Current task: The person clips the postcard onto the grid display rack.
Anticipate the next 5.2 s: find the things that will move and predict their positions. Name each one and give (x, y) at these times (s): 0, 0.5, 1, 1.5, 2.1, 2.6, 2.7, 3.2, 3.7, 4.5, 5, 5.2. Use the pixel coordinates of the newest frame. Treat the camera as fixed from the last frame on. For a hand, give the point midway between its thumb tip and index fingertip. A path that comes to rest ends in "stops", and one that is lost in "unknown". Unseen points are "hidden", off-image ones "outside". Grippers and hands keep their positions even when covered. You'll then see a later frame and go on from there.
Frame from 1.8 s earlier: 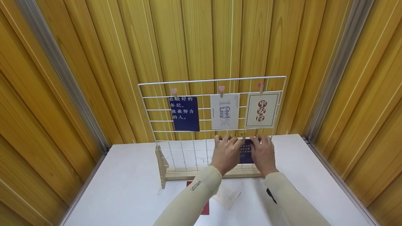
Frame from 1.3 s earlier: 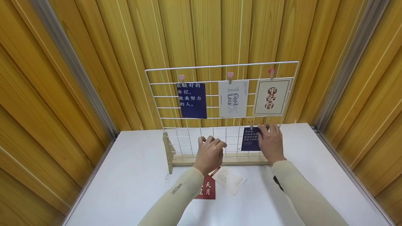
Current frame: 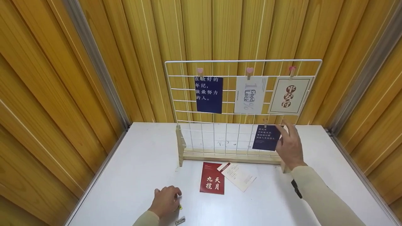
cream postcard with red stripe: (237, 176) (237, 176) (238, 180) (240, 181) (242, 187) (244, 186) stops
left hand: (183, 201) (184, 204) (184, 208) (185, 209) (185, 207) (177, 202) (175, 203) (173, 206) (176, 206) (183, 205) stops
right hand: (283, 134) (250, 175) (247, 195) (248, 196) (248, 197) (251, 177) (250, 178) (247, 180) (247, 182) (248, 180) stops

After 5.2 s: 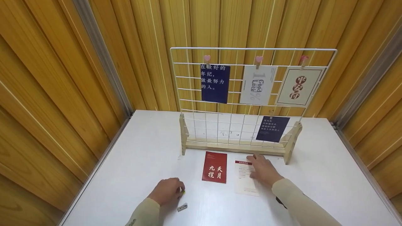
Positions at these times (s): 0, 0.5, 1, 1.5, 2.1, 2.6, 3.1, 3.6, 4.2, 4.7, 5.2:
cream postcard with red stripe: (247, 178) (248, 177) (248, 176) (247, 176) (246, 175) (244, 174) (242, 166) (240, 152) (239, 134) (240, 128) (238, 125)
wooden clip with yellow decoration: (182, 191) (182, 194) (182, 193) (180, 188) (179, 187) (179, 187) (178, 186) (177, 185) stops
right hand: (252, 168) (254, 168) (254, 166) (254, 164) (252, 163) (251, 162) (250, 158) (250, 147) (250, 132) (251, 123) (251, 119)

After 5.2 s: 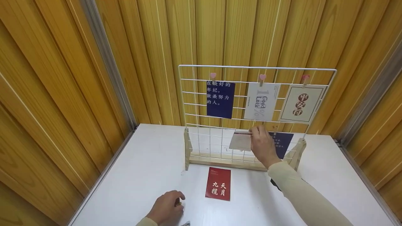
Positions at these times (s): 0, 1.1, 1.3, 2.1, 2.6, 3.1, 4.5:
wooden clip with yellow decoration: (178, 202) (193, 182) (199, 177) (220, 150) (230, 137) (236, 130) (244, 128)
left hand: (187, 206) (203, 186) (208, 181) (227, 152) (238, 137) (243, 130) (246, 126)

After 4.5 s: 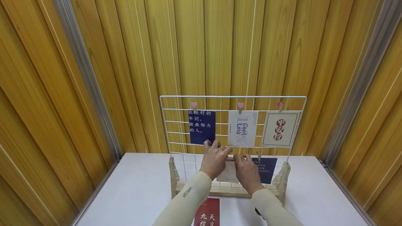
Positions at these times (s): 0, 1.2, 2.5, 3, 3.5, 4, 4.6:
left hand: (230, 152) (230, 154) (234, 174) unknown
right hand: (238, 160) (237, 162) (232, 161) (232, 161) (234, 162) (230, 177) (220, 196)

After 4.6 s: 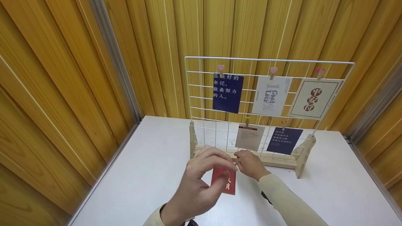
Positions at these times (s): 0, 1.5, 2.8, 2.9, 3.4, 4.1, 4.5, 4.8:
red postcard: (224, 179) (216, 173) (218, 179) (217, 179) (219, 183) (216, 179) (211, 172) (206, 161)
grayish wooden clip: hidden (188, 215) hidden hidden hidden (192, 185) (193, 169) (194, 160)
left hand: (235, 173) (201, 195) (198, 218) (198, 219) (194, 217) (196, 192) (199, 172) (200, 162)
right hand: (238, 162) (232, 174) (232, 167) (233, 168) (232, 167) (230, 165) (227, 164) (227, 158)

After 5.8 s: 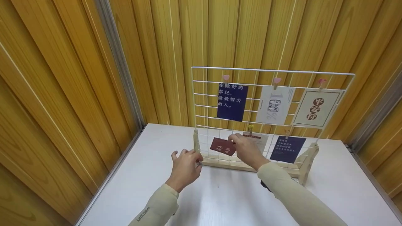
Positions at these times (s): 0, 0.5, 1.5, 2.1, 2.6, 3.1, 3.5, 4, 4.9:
grayish wooden clip: (200, 163) (200, 162) (205, 152) (215, 134) (218, 129) (217, 126) (217, 125) (224, 126) (224, 127)
left hand: (205, 165) (205, 164) (210, 153) (220, 135) (222, 129) (220, 126) (218, 128) (224, 128) (226, 127)
right hand: (235, 145) (235, 138) (233, 133) stops

